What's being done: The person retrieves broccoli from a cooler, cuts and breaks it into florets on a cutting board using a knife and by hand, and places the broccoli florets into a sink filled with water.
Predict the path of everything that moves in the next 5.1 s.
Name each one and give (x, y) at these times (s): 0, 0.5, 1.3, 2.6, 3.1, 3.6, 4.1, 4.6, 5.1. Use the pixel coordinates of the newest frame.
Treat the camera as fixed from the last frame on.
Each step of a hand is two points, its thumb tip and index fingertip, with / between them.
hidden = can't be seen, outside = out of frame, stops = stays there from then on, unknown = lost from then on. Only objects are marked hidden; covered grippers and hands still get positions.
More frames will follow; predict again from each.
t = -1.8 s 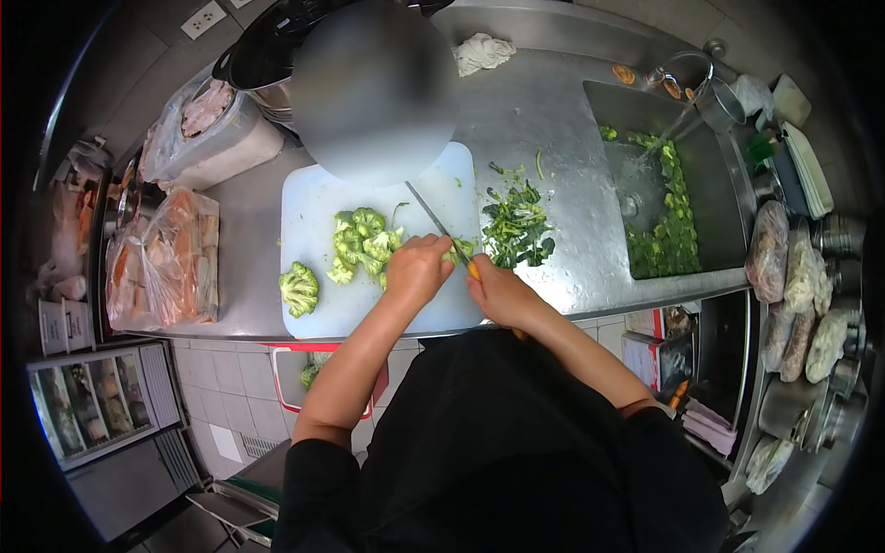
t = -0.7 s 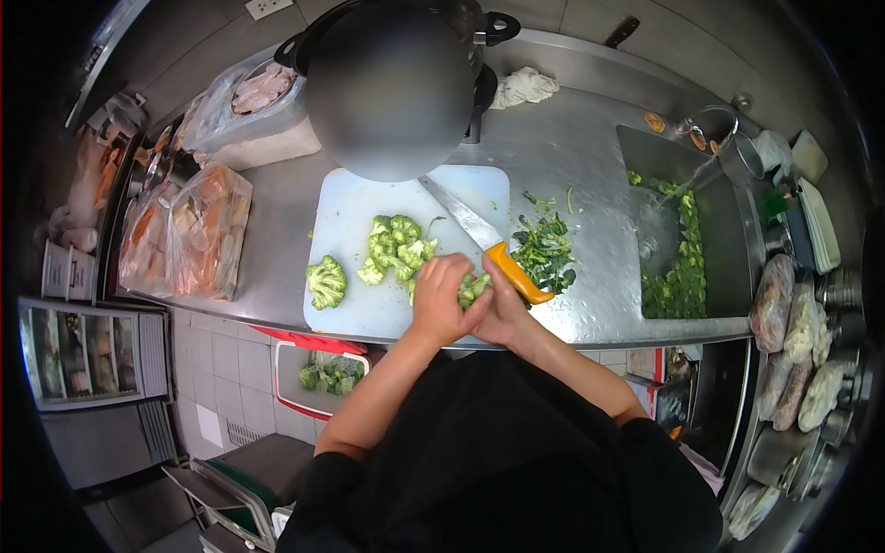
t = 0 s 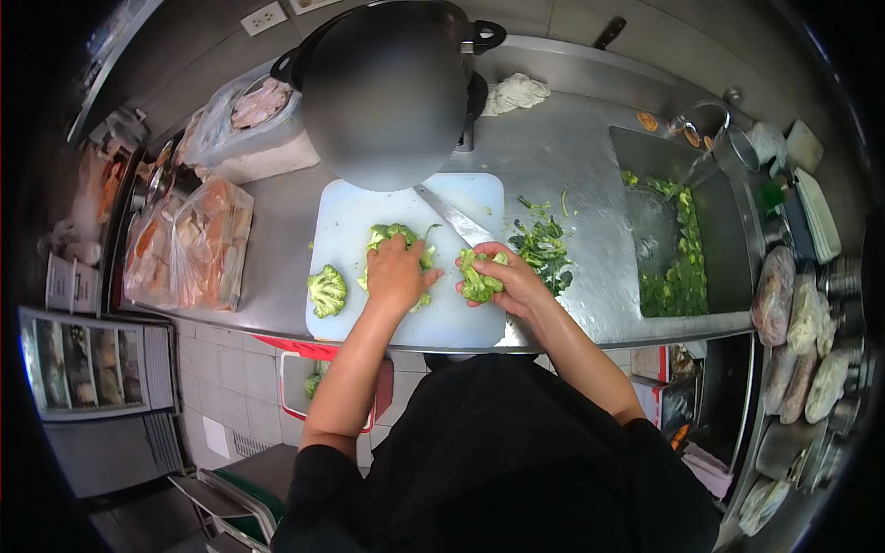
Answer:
knife with yellow-orange handle: (473, 232) (473, 232) (473, 232) (473, 232) (473, 232) (473, 232) (471, 249) stops
handful of broccoli florets: hidden (396, 254) (396, 254) (396, 254) (396, 254) (396, 254) (396, 254) (453, 249) (443, 254)
left hand: (440, 264)/(422, 233) (480, 272)/(487, 254) (534, 151)/(521, 141) (694, 162)/(692, 166) (709, 150)/(693, 162) (526, 177)/(522, 176) (389, 242)/(393, 229) (442, 256)/(440, 236) (435, 254)/(430, 244)
right hand: (476, 259)/(472, 249) (495, 259)/(482, 255) (670, 287)/(666, 282) (702, 120)/(699, 129) (692, 128)/(689, 129) (648, 161)/(647, 168) (494, 281)/(488, 241) (448, 253)/(456, 237) (498, 271)/(492, 238)

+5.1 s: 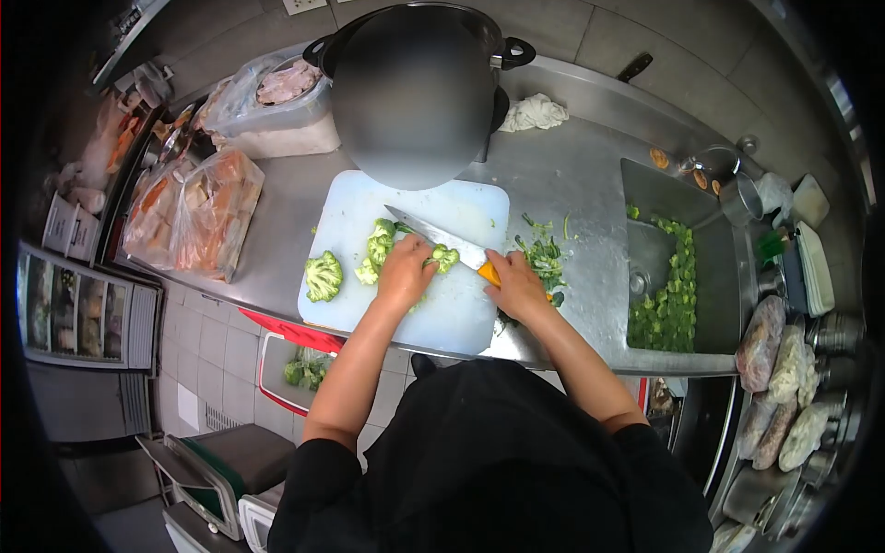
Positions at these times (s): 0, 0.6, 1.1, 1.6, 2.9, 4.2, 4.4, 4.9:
knife with yellow-orange handle: (470, 257) (454, 273) (459, 271) (473, 245) (460, 229) (397, 239) (400, 240) (447, 227)
handful of broccoli florets: (442, 257) (448, 263) (450, 262) (412, 284) stops
left hand: (435, 256)/(431, 246) (439, 270)/(436, 264) (442, 270)/(436, 263) (421, 227)/(410, 220) (359, 250)/(374, 241) (390, 246)/(388, 235) (386, 247)/(381, 236) (411, 231)/(393, 220)
right hand: (494, 282)/(492, 249) (464, 298)/(471, 285) (469, 292)/(476, 286) (486, 273)/(490, 249) (456, 255)/(456, 231) (416, 261)/(422, 254) (416, 256)/(419, 250) (460, 246)/(456, 220)

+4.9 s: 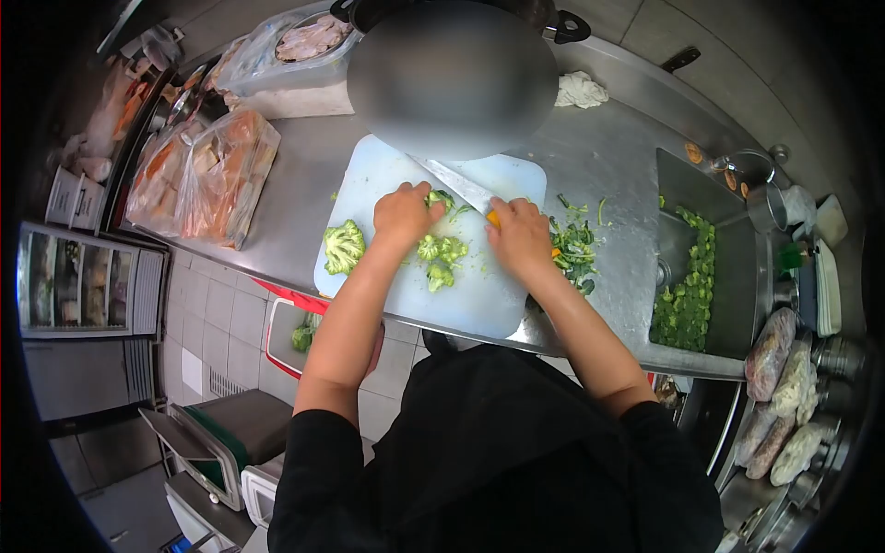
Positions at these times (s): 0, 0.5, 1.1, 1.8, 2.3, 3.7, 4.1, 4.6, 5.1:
handful of broccoli florets: (440, 259) (409, 258) (464, 260) (568, 288) hidden hidden hidden hidden hidden
small green broccoli floret: hidden hidden (455, 350) hidden hidden (463, 324) (455, 369) (636, 368) hidden
left hand: (444, 204)/(423, 191) (385, 244)/(384, 246) (450, 234)/(468, 241) (585, 255)/(586, 264) (691, 228)/(670, 218) (417, 360)/(417, 359) (429, 372)/(430, 372) (376, 347)/(378, 343) (359, 258)/(340, 241)
right hand: (497, 225)/(495, 197) (446, 255)/(429, 237) (483, 283)/(485, 259) (593, 280)/(577, 275) (712, 301)/(714, 291) (462, 326)/(464, 313) (449, 371)/(448, 365) (643, 366)/(638, 348) (577, 321)/(572, 300)

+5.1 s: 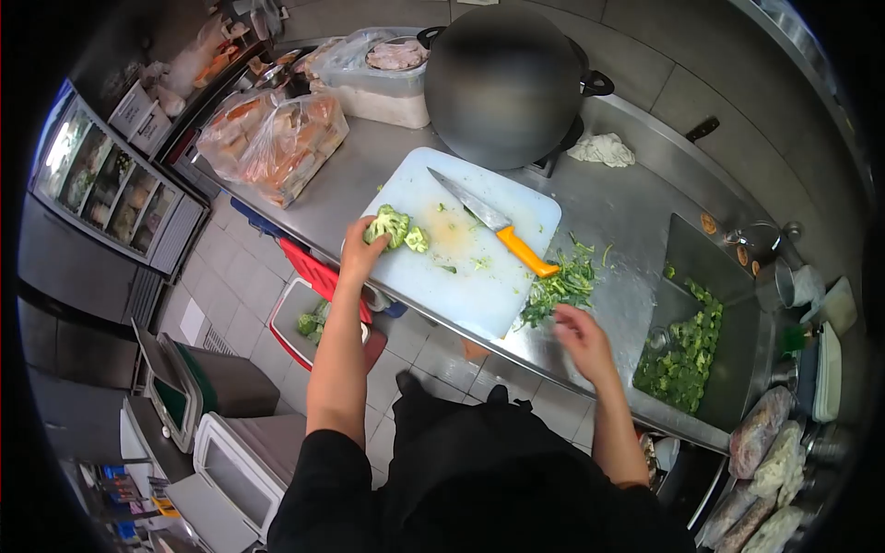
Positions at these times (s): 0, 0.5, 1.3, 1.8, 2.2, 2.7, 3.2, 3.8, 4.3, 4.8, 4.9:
knife with yellow-orange handle: (495, 224) (495, 224) (495, 224) (495, 224) (495, 224) (495, 224) (495, 224) (494, 222) (468, 229) (476, 243) (484, 245)
large broccoli chunk: (387, 227) (368, 215) (403, 202) (433, 207) (438, 219) (483, 241) (534, 269) (461, 218) (459, 221) stops
left hand: (387, 236)/(375, 219) (375, 209)/(381, 188) (407, 205)/(410, 183) (434, 227)/(437, 178) (446, 205)/(451, 209) (486, 222)/(489, 213) (546, 268)/(548, 262) (456, 215)/(457, 207) (452, 222)/(455, 212) (450, 223)/(448, 213) (446, 224)/(444, 214)
right hand: (559, 326)/(558, 306) (383, 218)/(394, 215) (421, 221)/(435, 214) (444, 204)/(448, 217) (441, 224)/(455, 224) (500, 235)/(497, 245) (695, 324)/(703, 339) (513, 248)/(514, 223) (470, 251)/(480, 237) (477, 261)/(488, 256) (481, 259)/(493, 250)

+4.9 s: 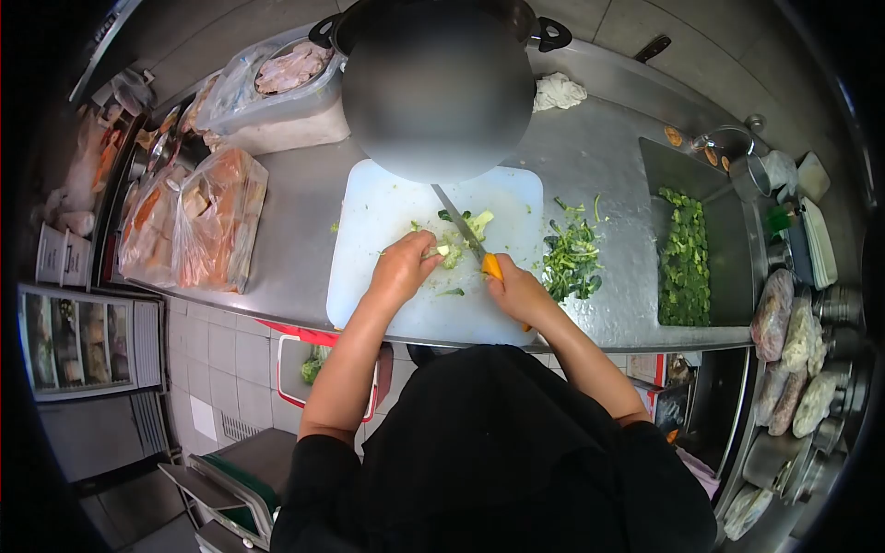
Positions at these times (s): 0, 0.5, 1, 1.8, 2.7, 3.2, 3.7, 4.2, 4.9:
knife with yellow-orange handle: (481, 254) (457, 260) (527, 250) (541, 239) (524, 232) (510, 306) (476, 269) (454, 230) (454, 230)
small pale broccoli piece: (406, 277) (406, 277) (406, 277) (406, 277) (401, 301) (376, 389) (362, 401) (381, 469) (221, 528)
handful of cut broccoli pieces: (477, 224) (477, 224) (477, 224) (631, 252) hidden hidden hidden hidden hidden
left hand: (437, 254)/(430, 243) (440, 254)/(435, 246) (476, 253)/(463, 221) (644, 250)/(625, 226) (420, 296)/(401, 280) (388, 389)/(376, 378) (366, 400)/(352, 398) (361, 473)/(367, 470) (249, 515)/(257, 507)
right hand: (489, 276)/(495, 257) (470, 288)/(477, 274) (529, 278)/(538, 251) (611, 273)/(628, 248) (531, 259)/(530, 226) (515, 332)/(519, 309) (484, 308)/(487, 281) (350, 456)/(334, 441) (317, 439)/(314, 429)

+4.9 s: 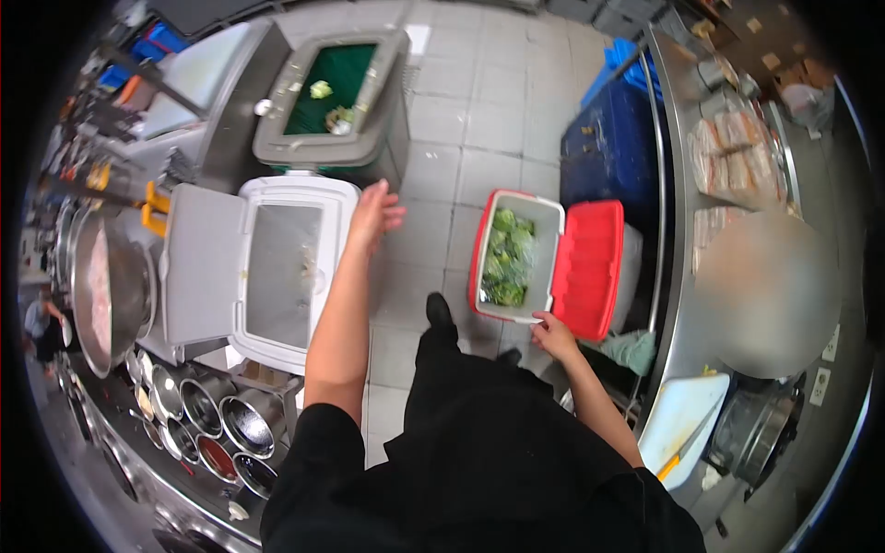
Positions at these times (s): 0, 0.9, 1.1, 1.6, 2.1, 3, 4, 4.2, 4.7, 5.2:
whole broccoli head: (506, 292) (509, 291) (512, 290) (512, 289) (513, 287) (508, 288) (563, 257) (595, 262) (712, 442) (701, 450)
left hand: (383, 178)/(386, 183) (502, 280)/(496, 289) (514, 280)/(492, 282) (516, 290)/(500, 280) (510, 289)/(501, 280) (504, 290)/(494, 285) (549, 248)/(547, 252) (584, 248)/(573, 251) (717, 447)/(733, 437) (696, 441)/(707, 434)
right hand: (528, 322)/(531, 309) (527, 341)/(521, 343) (530, 339)/(524, 341) (527, 343)/(521, 345) (530, 347)/(526, 347) (536, 340)/(531, 339) (582, 256)/(582, 257) (621, 268)/(612, 269) (705, 451)/(698, 444) (670, 471)/(676, 470)

